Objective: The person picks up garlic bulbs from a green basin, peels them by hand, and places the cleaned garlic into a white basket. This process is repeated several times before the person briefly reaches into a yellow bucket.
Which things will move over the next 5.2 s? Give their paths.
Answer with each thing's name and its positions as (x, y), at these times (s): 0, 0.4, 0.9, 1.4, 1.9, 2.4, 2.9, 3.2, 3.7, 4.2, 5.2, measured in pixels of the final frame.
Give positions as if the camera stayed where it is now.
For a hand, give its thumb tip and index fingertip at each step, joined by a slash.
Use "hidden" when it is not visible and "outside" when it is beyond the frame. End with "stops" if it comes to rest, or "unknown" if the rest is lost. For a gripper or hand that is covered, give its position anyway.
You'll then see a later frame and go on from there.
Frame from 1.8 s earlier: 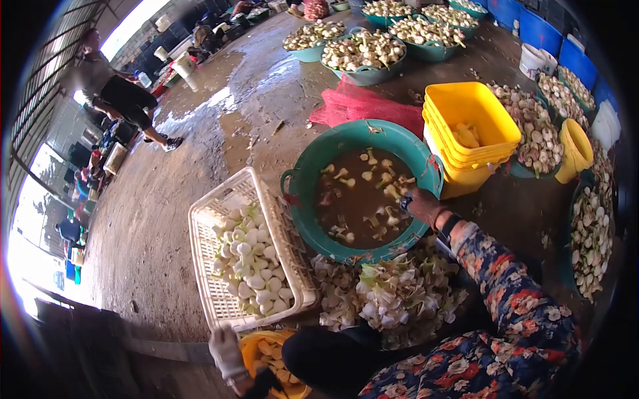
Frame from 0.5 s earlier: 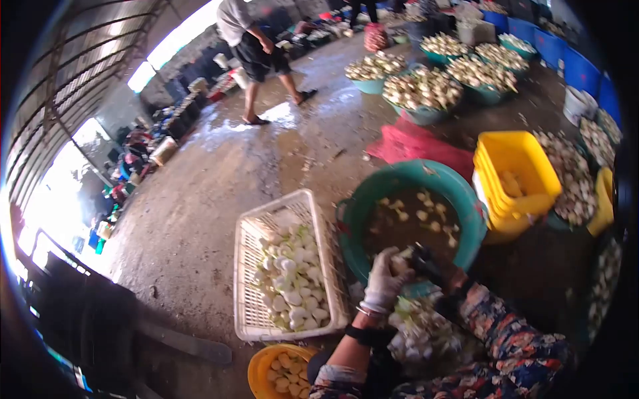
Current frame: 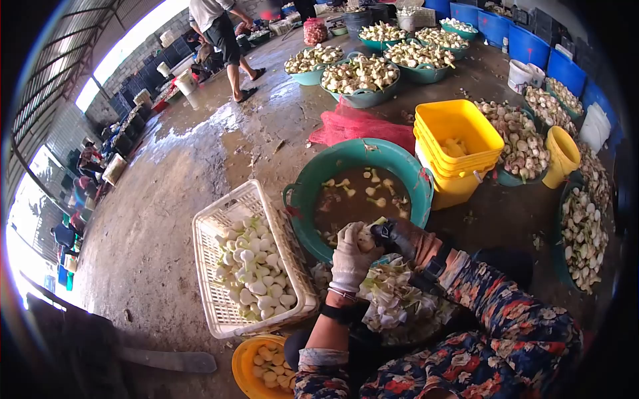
small peeling knife: (379, 229) (381, 233) (382, 233) (377, 234) (378, 232) (375, 233) (373, 241) (373, 236) (371, 235) (382, 237) (392, 240)
left hand: (380, 250)/(360, 226) (376, 252)/(357, 225) (376, 239)/(359, 220) (364, 236)/(353, 222) (356, 235)/(355, 223) (367, 241)/(357, 223) (353, 234)/(351, 223) (352, 236)/(352, 226) (358, 238)/(348, 226) (361, 241)/(350, 232) (355, 233)/(351, 224)

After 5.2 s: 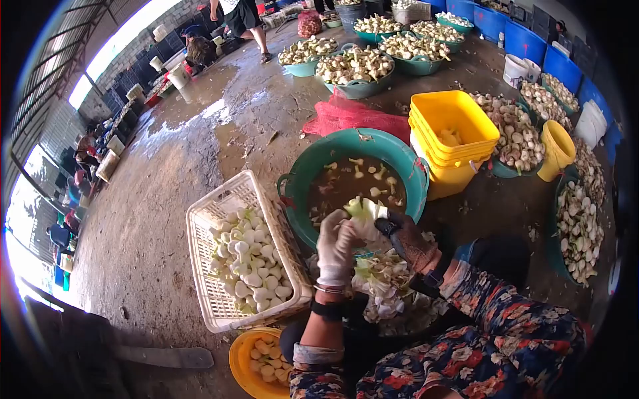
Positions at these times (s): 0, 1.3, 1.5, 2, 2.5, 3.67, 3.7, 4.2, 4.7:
garlic bulb: hidden hidden hidden hidden (342, 214) (354, 222) stops
small peeling knife: (387, 229) (403, 222) hidden hidden hidden hidden hidden hidden hidden
left hand: (351, 222)/(346, 213) (230, 331)/(220, 331) (255, 276)/(242, 265) (345, 215)/(341, 207) (351, 214)/(336, 199) (360, 227)/(347, 217) (362, 227)/(346, 215) (358, 221)/(350, 217) (343, 219)/(336, 214)
right hand: (378, 223)/(372, 221) (399, 219)/(401, 220) (378, 203)/(383, 202) (368, 201)/(372, 197) (348, 217)/(345, 215) (364, 225)/(358, 225) (364, 225)/(357, 225) (361, 218)/(355, 220) (363, 234)/(360, 230)

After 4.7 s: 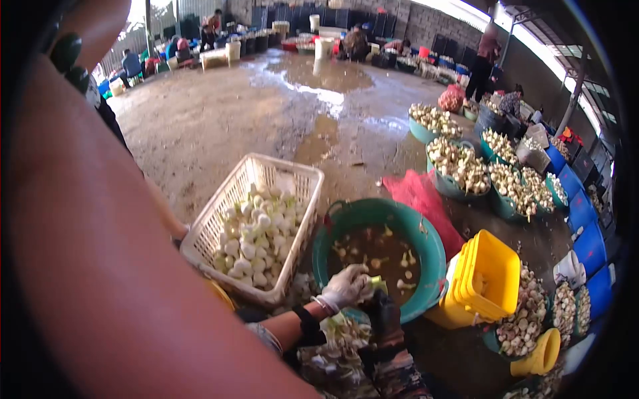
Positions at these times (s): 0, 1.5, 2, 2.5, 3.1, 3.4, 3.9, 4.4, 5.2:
garlic bulb: hidden hidden hidden (372, 288) (390, 297) (384, 299) (371, 299) (408, 301) (382, 279)
small peeling knife: hidden hidden hidden (389, 288) (403, 297) (399, 303) hidden hidden (389, 291)
left hand: (364, 277)/(361, 268) (298, 223)/(288, 210) (348, 269)/(347, 261) (366, 297)/(366, 273) (391, 308)/(399, 286) (390, 315)/(392, 289) (380, 304)/(382, 300) (410, 308)/(409, 296) (388, 279)/(393, 269)
right hand: (366, 300)/(366, 294) (381, 284)/(385, 283) (360, 297)/(367, 292) (387, 279)/(382, 284) (402, 290)/(395, 295) (397, 299)/(391, 297) (384, 299)/(374, 294) (406, 311)/(403, 303) (387, 286)/(386, 292)

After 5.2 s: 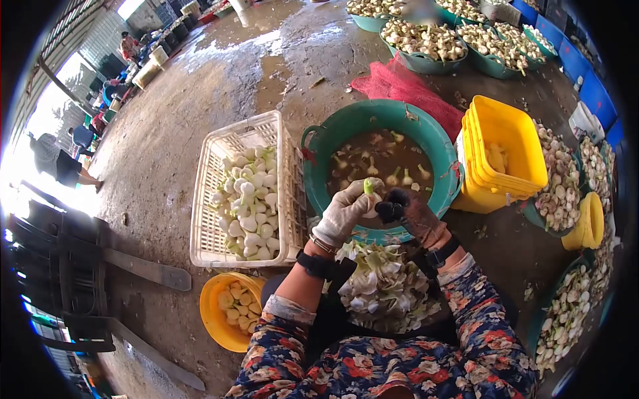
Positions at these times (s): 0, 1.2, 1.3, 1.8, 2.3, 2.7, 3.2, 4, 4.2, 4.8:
garlic bulb: (369, 199) (265, 170) (254, 172) hidden hidden hidden hidden hidden hidden hidden
garlic bulb: hidden hidden hidden hidden hidden hidden (343, 190) (371, 219) (364, 213) (356, 210)
small peeling knife: (385, 209) (386, 195) (395, 173) (394, 184) (393, 194) (379, 189) (348, 179) (389, 216) (388, 218) (380, 216)
left hand: (373, 199)/(378, 183) (239, 180)/(270, 169) (248, 179)/(277, 174) (326, 167)/(332, 167) (337, 190)/(339, 184) (341, 179)/(342, 174) (343, 185)/(347, 185) (374, 234)/(374, 202) (370, 226)/(365, 197) (361, 209)/(351, 193)
right hand: (379, 206)/(384, 212) (384, 192)/(385, 188) (393, 173)/(398, 172) (391, 211)/(395, 208) (392, 194)/(397, 191) (387, 194)/(390, 189) (345, 198)/(347, 176) (388, 210)/(380, 214) (378, 214)/(373, 214) (369, 211)/(363, 202)

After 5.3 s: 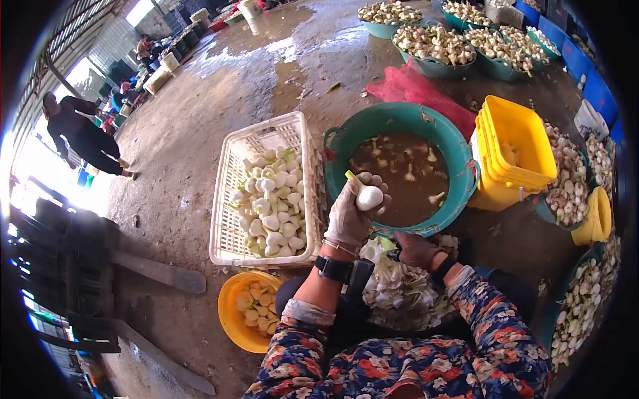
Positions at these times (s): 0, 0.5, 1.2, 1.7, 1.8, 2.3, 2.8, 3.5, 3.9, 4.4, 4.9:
garlic bulb: (368, 197) (289, 172) hidden hidden hidden hidden hidden hidden hidden hidden hidden
garlic bulb: hidden hidden (386, 187) (397, 205) (397, 206) (390, 197) (375, 198) hidden hidden hidden hidden
small peeling knife: (394, 254) (397, 224) (399, 184) (412, 203) (414, 204) (415, 211) (408, 204) (411, 164) (409, 172) (403, 188) (405, 194)
left hand: (350, 178)/(370, 177) (294, 172)/(318, 169) (383, 196)/(371, 178) (404, 218)/(400, 192) (403, 219)/(399, 192) (387, 198)/(390, 188) (382, 197)/(386, 190) (286, 179)/(313, 174) (353, 168)/(356, 167) (390, 199)/(385, 181) (393, 216)/(389, 187)
right hand: (391, 243)/(392, 230) (429, 172)/(431, 172) (402, 184)/(395, 183) (411, 195)/(403, 199) (410, 198)/(402, 201) (405, 203)/(399, 193) (401, 200)/(398, 193) (410, 162)/(413, 160) (404, 195)/(406, 192) (399, 180)/(396, 176) (402, 191)/(397, 194)

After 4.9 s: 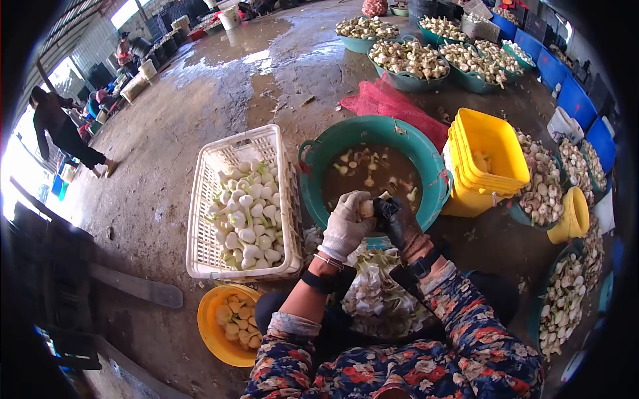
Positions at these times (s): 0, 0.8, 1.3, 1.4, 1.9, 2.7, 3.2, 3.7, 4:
garlic bulb: (365, 208) (354, 206) (357, 207) (353, 206) (351, 197) hidden hidden hidden hidden
garlic bulb: hidden hidden hidden hidden hidden hidden (390, 214) (372, 208) (376, 213)
small peeling knife: (382, 202) (380, 214) (374, 207) (373, 206) (367, 199) (374, 201) (379, 201) (386, 202) (394, 213)
left hand: (372, 224)/(367, 197) (346, 194)/(349, 193) (345, 194)/(361, 189) (336, 192)/(357, 185) (358, 189)/(355, 184) (260, 189)/(284, 180) (345, 184)/(343, 180) (379, 218)/(372, 198) (385, 224)/(378, 201)
right hand: (379, 199)/(374, 203) (376, 208)/(367, 205) (372, 241)/(370, 232) (367, 250)/(367, 242) (363, 195)/(364, 201) (376, 198)/(375, 193) (390, 209)/(391, 207) (382, 197)/(377, 202) (389, 210)/(383, 209)

